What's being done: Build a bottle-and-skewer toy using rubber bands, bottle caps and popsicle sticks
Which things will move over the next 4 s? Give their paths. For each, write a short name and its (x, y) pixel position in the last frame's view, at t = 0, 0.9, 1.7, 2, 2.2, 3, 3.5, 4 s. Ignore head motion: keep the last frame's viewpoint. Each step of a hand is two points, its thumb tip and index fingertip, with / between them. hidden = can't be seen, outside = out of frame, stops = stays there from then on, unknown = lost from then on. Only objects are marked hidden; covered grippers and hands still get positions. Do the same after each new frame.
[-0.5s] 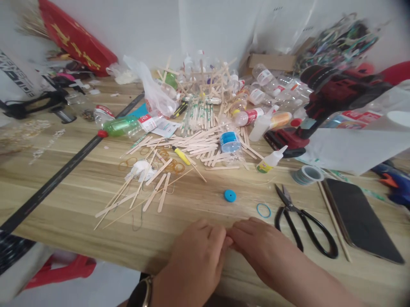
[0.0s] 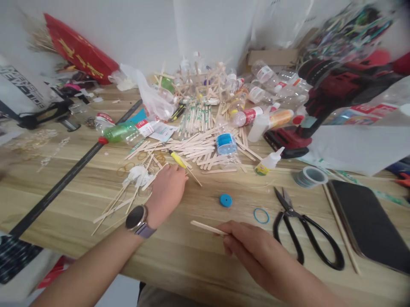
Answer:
wooden popsicle stick: (211, 229) (230, 197) (202, 250) (199, 251) (198, 251) (199, 248) (201, 249) (204, 256)
wooden popsicle stick: hidden hidden (202, 280) (200, 281) (197, 282) (197, 280) (199, 283) (202, 292)
thin bamboo skewer: (192, 174) (195, 177) hidden hidden hidden (121, 287) (125, 282) (128, 278)
left hand: (183, 176)/(182, 180) (186, 177)/(187, 182) (193, 257)/(202, 275) (193, 259)/(202, 276) (192, 260)/(203, 275) (194, 258)/(206, 275) (194, 262)/(206, 279) (195, 268)/(204, 292)
right hand: (227, 237)/(222, 250) (232, 208)/(223, 215) (208, 258)/(212, 283) (206, 260)/(209, 284) (204, 259)/(208, 285) (203, 257)/(208, 285) (206, 255)/(210, 287) (206, 264)/(213, 297)

